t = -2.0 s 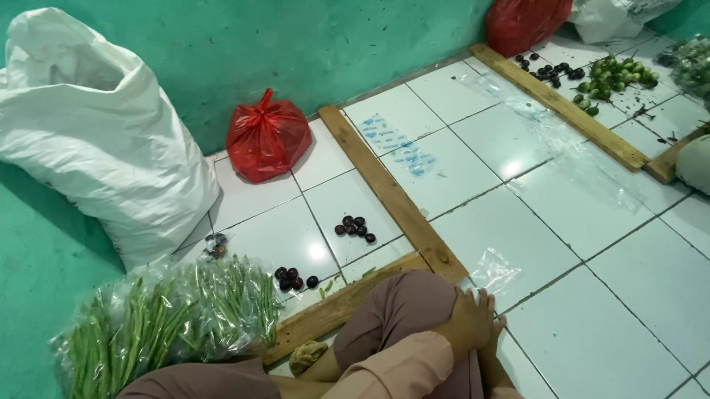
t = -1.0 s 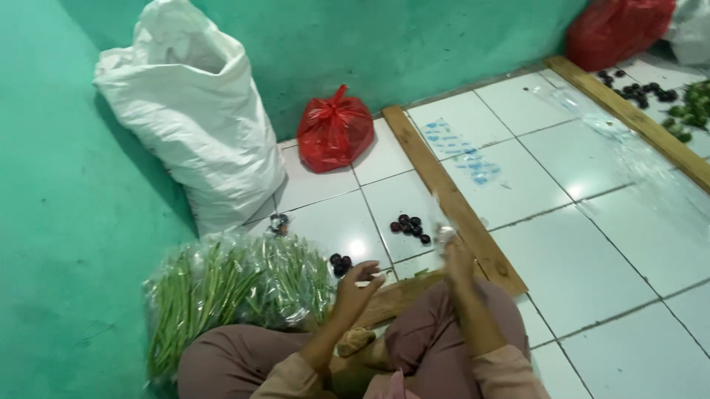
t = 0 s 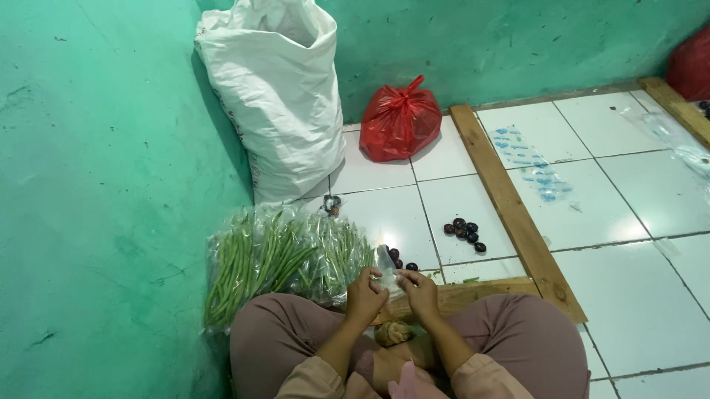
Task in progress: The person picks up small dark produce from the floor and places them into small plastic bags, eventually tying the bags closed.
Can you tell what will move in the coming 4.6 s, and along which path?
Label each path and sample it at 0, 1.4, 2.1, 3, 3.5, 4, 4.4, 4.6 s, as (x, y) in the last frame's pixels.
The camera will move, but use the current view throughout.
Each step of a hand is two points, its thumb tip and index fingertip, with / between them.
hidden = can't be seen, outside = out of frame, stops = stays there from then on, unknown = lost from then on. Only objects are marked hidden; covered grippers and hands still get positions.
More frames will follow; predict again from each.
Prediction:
small clear plastic bag: (386, 274) (387, 290) (392, 285) (377, 268) stops
handful of dark round produce: hidden hidden hidden hidden hidden (416, 249) (391, 255) (389, 257)
left hand: (386, 292)/(380, 278) (378, 286)/(383, 288) (410, 307)/(397, 262) (389, 277)/(371, 258) (392, 276)/(373, 256) (391, 275)/(371, 254) (392, 274)/(375, 256) (390, 273)/(379, 256)
right hand: (396, 276)/(395, 270) (392, 291)/(389, 283) (402, 285)/(397, 274) (405, 268)/(403, 250) (409, 284)/(400, 270) (401, 253)/(407, 240) (388, 261)/(382, 246) (386, 264)/(379, 249)

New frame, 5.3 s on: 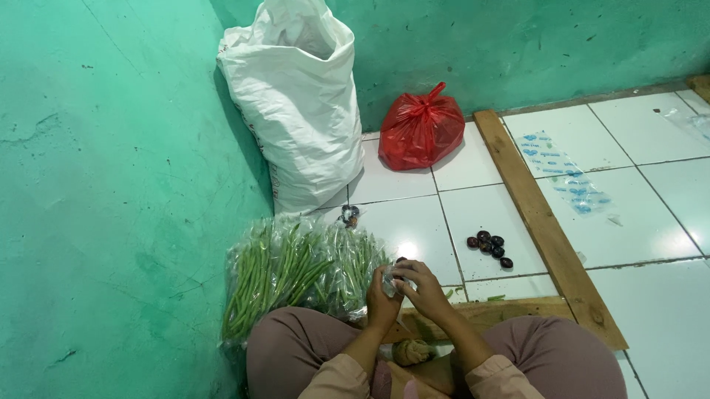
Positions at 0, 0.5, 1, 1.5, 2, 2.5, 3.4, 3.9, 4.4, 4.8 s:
small clear plastic bag: (393, 283) (395, 279) (399, 275) (399, 274) (397, 273) (397, 276) (403, 278) (400, 279) (400, 274) (409, 260)
handful of dark round produce: hidden hidden hidden (416, 276) (422, 252) (404, 263) (414, 265) (410, 269) (412, 268) (424, 240)
left hand: (403, 285)/(394, 270) (397, 290)/(389, 266) (396, 287)/(385, 263) (396, 285)/(388, 261) (396, 285)/(390, 262) (398, 288)/(394, 263) (403, 288)/(402, 265) (405, 287)/(403, 265) (406, 281)/(406, 262) (409, 265)/(402, 233)
right hand: (394, 280)/(389, 272) (400, 264)/(396, 260) (408, 281)/(402, 260) (411, 282)/(411, 269) (417, 245)/(410, 236) (402, 269)/(401, 262) (410, 272)/(403, 265) (408, 276)/(404, 264) (406, 276)/(403, 266) (407, 252)/(409, 243)

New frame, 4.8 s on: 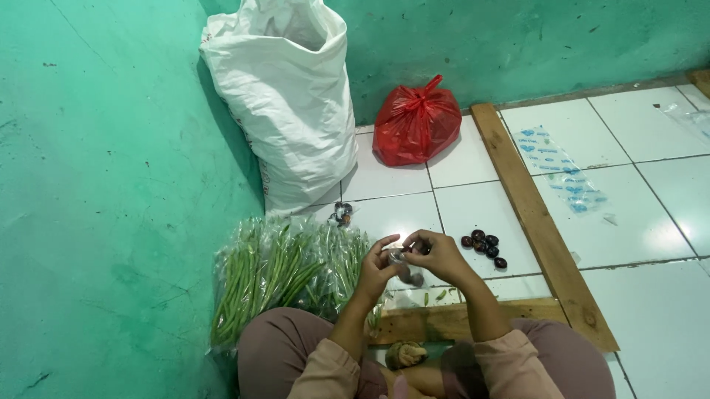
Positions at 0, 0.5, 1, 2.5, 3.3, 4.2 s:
small clear plastic bag: (404, 266) (402, 269) (415, 258) (416, 289) (410, 307) (414, 287)
left hand: (405, 271)/(397, 237) (395, 254)/(390, 239) (418, 288)/(416, 267) (413, 292)/(407, 275) (418, 303)/(423, 309) (399, 295)/(398, 304)
right hand: (402, 259)/(405, 249) (398, 266)/(398, 253) (425, 218)/(425, 217) (431, 258)/(429, 256) (419, 278)/(429, 255) (452, 272)/(442, 263)

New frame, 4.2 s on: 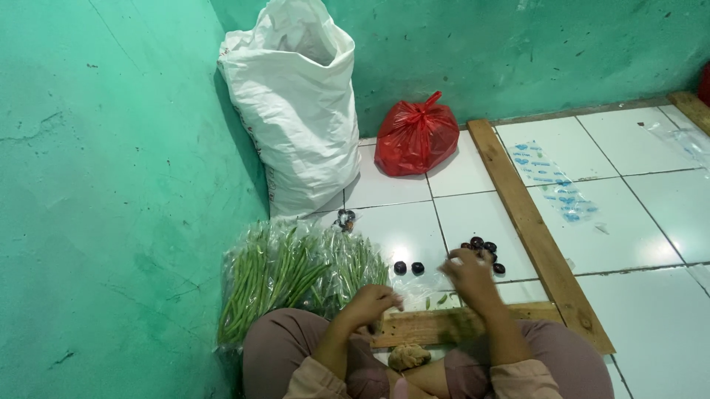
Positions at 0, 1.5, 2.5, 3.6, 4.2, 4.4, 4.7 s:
small clear plastic bag: (415, 289) (418, 286) (396, 287) (408, 297) (403, 295) stops
left hand: (400, 295)/(399, 305) (407, 291)/(405, 296) (390, 278)/(386, 269) (408, 294)/(400, 291) (403, 293)/(399, 278) (404, 297)/(401, 282) (398, 299)/(396, 284)
right hand: (451, 275)/(442, 267) (441, 263)/(439, 272) (399, 290)/(396, 286) (407, 286)/(406, 288) (403, 293)/(402, 292) stops

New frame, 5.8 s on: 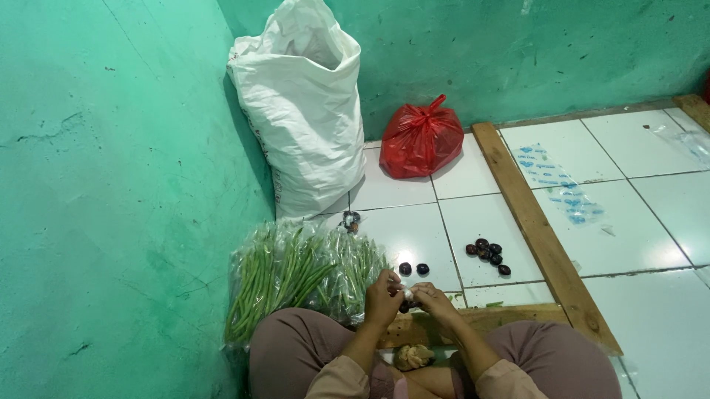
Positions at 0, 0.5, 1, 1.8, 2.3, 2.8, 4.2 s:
small clear plastic bag: (407, 299) (405, 299) (408, 302) (402, 301) (383, 304) (386, 285) (339, 218)
left hand: (403, 292)/(399, 283) (397, 290)/(401, 291) (410, 297)/(403, 290) (399, 297)/(398, 293) (375, 278)/(376, 279) (378, 265)/(374, 259) (376, 257)/(365, 243)
right hand: (411, 290)/(408, 293) (407, 296)/(405, 293) (408, 298)/(407, 292) (402, 303)/(402, 302) (381, 296)/(390, 304) (383, 280)/(392, 283) (349, 226)/(329, 216)

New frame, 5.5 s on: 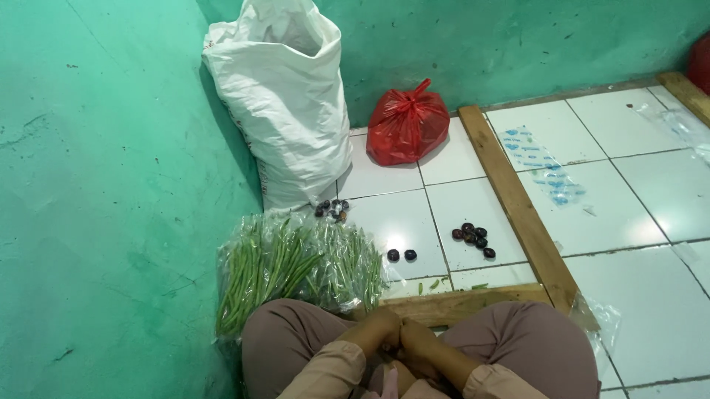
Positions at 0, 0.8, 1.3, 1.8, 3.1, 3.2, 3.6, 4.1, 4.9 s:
crumpled beige cloth: hidden (473, 268) (497, 267) (489, 263) (475, 264) (459, 266) (398, 294) (404, 297) (395, 292)
dark round fruit: (457, 234) (457, 234) (457, 234) (457, 231) (385, 290) (390, 291) (386, 296) (393, 301) hidden
left hand: (396, 347)/(394, 335) (407, 299)/(405, 293) (431, 274)/(432, 269) (451, 249)/(461, 229) (385, 287)/(387, 281) (389, 289)/(390, 281) (392, 298)/(394, 286) (398, 300)/(400, 295) (398, 296)/(398, 287)
right hand: (394, 353)/(396, 332) (460, 270)/(463, 248) (491, 255)/(490, 249) (484, 254)/(479, 250) (470, 253)/(466, 247) (453, 257)/(451, 250) (390, 299)/(385, 283) (400, 307)/(396, 292) (399, 285)/(389, 281)

